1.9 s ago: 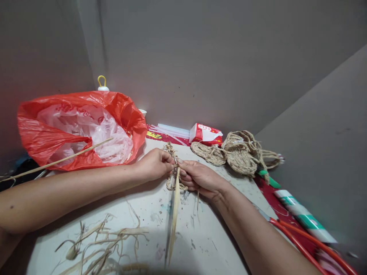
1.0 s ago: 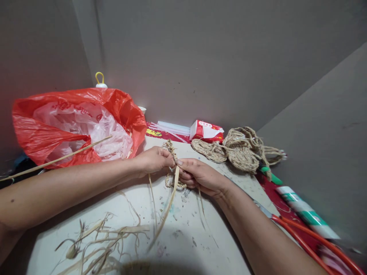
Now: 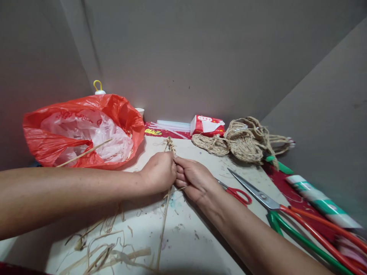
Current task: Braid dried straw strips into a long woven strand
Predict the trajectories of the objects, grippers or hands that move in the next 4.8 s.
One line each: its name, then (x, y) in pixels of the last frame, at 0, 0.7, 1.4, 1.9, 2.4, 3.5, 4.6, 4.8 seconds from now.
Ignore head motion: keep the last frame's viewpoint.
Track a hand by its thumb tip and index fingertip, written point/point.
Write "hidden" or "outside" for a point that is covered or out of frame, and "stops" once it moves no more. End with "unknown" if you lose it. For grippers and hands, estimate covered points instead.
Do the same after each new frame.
left hand: (175, 169)/(176, 173) (166, 151)/(169, 148) (168, 166)/(171, 173) (174, 168)/(171, 172) (174, 167)/(171, 174) (172, 165)/(170, 170) (174, 161)/(168, 169) (174, 162)/(169, 172)
right hand: (170, 155)/(181, 165) (165, 160)/(179, 168) (169, 168)/(176, 174) (169, 170)/(178, 176) (178, 168)/(184, 176) (164, 187)/(166, 196) (166, 170)/(168, 174) (170, 169)/(171, 174)

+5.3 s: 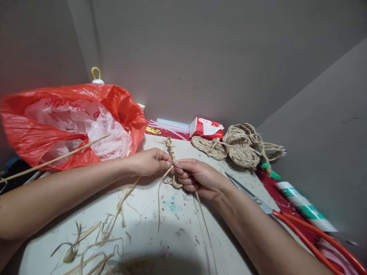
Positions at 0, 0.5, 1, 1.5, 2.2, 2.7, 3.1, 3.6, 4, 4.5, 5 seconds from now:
left hand: (174, 165)/(172, 174) (168, 174)/(164, 177) (183, 181)/(172, 190) (174, 162)/(171, 171) (169, 167)/(167, 174) (174, 170)/(171, 176) (174, 170)/(169, 176) (172, 170)/(167, 176) (176, 168)/(166, 174) (177, 163)/(171, 170) (178, 168)/(174, 175)
right hand: (172, 164)/(184, 172) (168, 168)/(181, 176) (172, 160)/(180, 169) (171, 163)/(176, 172) (168, 167)/(171, 176) (168, 173)/(171, 181) (173, 172)/(175, 183) (170, 173)/(171, 185) (174, 182)/(168, 185) (186, 150)/(188, 164) (169, 161)/(178, 177)

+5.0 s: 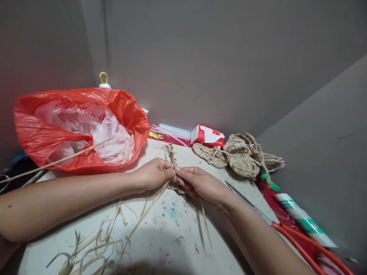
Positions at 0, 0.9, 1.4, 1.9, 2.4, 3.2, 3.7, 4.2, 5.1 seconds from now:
left hand: (180, 173)/(177, 181) (184, 172)/(178, 179) (180, 173)/(175, 179) (173, 175)/(169, 181) (177, 193)/(173, 196) (175, 173)/(176, 174) (173, 174)/(172, 181) (179, 176)/(174, 180) (170, 177)/(168, 183)
right hand: (172, 167)/(180, 183) (178, 175)/(187, 181) (176, 172)/(184, 179) (173, 172)/(181, 179) (170, 172)/(182, 184) (175, 170)/(181, 179) (172, 178)/(175, 186) (174, 178)/(178, 188) (180, 180)/(181, 188)

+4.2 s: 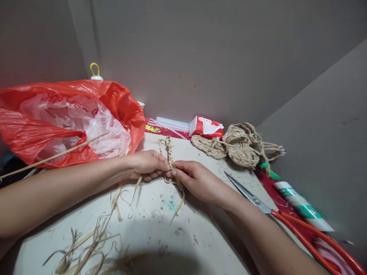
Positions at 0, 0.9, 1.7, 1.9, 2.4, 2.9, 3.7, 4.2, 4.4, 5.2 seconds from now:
left hand: (176, 169)/(170, 174) (167, 170)/(164, 176) (171, 172)/(167, 175) (174, 172)/(167, 174) (177, 167)/(168, 170) (176, 168)/(168, 172) (173, 170)/(161, 169) (175, 166)/(165, 170) (175, 168)/(169, 175) (180, 171)/(169, 171)
right hand: (171, 171)/(175, 181) (177, 173)/(179, 181) (177, 187)/(167, 186) (174, 185)/(165, 184) (190, 149)/(193, 162) (170, 165)/(176, 173) (176, 182)/(169, 182) (178, 155)/(178, 165) (169, 163)/(173, 178) (171, 163)/(184, 177)

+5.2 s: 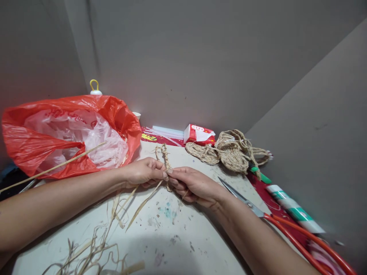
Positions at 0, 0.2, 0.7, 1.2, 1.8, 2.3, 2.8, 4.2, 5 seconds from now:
braided straw strand: (167, 168) (168, 167) (167, 168) (166, 168) (165, 170) (165, 171) (166, 172) (159, 171) (168, 174)
long dried straw strip: (56, 167) (56, 167) (56, 167) (56, 167) (56, 167) (56, 167) (56, 167) (117, 209) (246, 237)
left hand: (174, 178)/(165, 178) (173, 180)/(167, 182) (166, 185)/(168, 191) (164, 193)/(167, 192) (166, 178)/(165, 186) (167, 178)/(166, 190) (173, 177)/(164, 183) (167, 178)/(170, 175) (172, 179)/(164, 187)
right hand: (165, 171)/(178, 183) (166, 173)/(176, 182) (163, 178)/(172, 187) (161, 179)/(174, 189) (161, 178)/(170, 187) (163, 183)/(165, 191) (169, 178)/(174, 189) (126, 142)/(137, 140) (191, 164)/(194, 170)

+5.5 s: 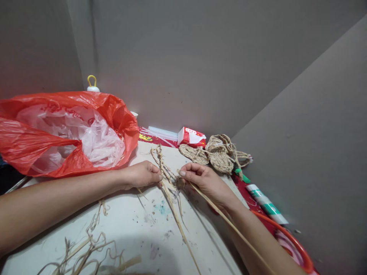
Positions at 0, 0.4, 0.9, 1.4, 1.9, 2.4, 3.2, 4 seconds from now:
braided straw strand: (165, 173) (165, 173) (166, 173) (166, 173) (166, 174) (166, 173) (164, 173) (158, 168)
long dried straw strip: (232, 226) (236, 227) (188, 179) (194, 189) (190, 224) (194, 212) (234, 243) (179, 242)
left hand: (171, 178)/(163, 186) (170, 177)/(161, 186) (170, 178)/(159, 185) (169, 177)/(161, 186) (171, 178)/(161, 186) (171, 178)/(163, 187) (171, 178)/(160, 186) (163, 172)/(159, 181)
right hand: (179, 172)/(182, 175) (186, 164)/(190, 166) (204, 155)/(207, 154) (209, 163)/(209, 160) (190, 207)/(184, 211) (190, 175)/(186, 176) (214, 187)/(215, 194) (152, 187)/(157, 193)

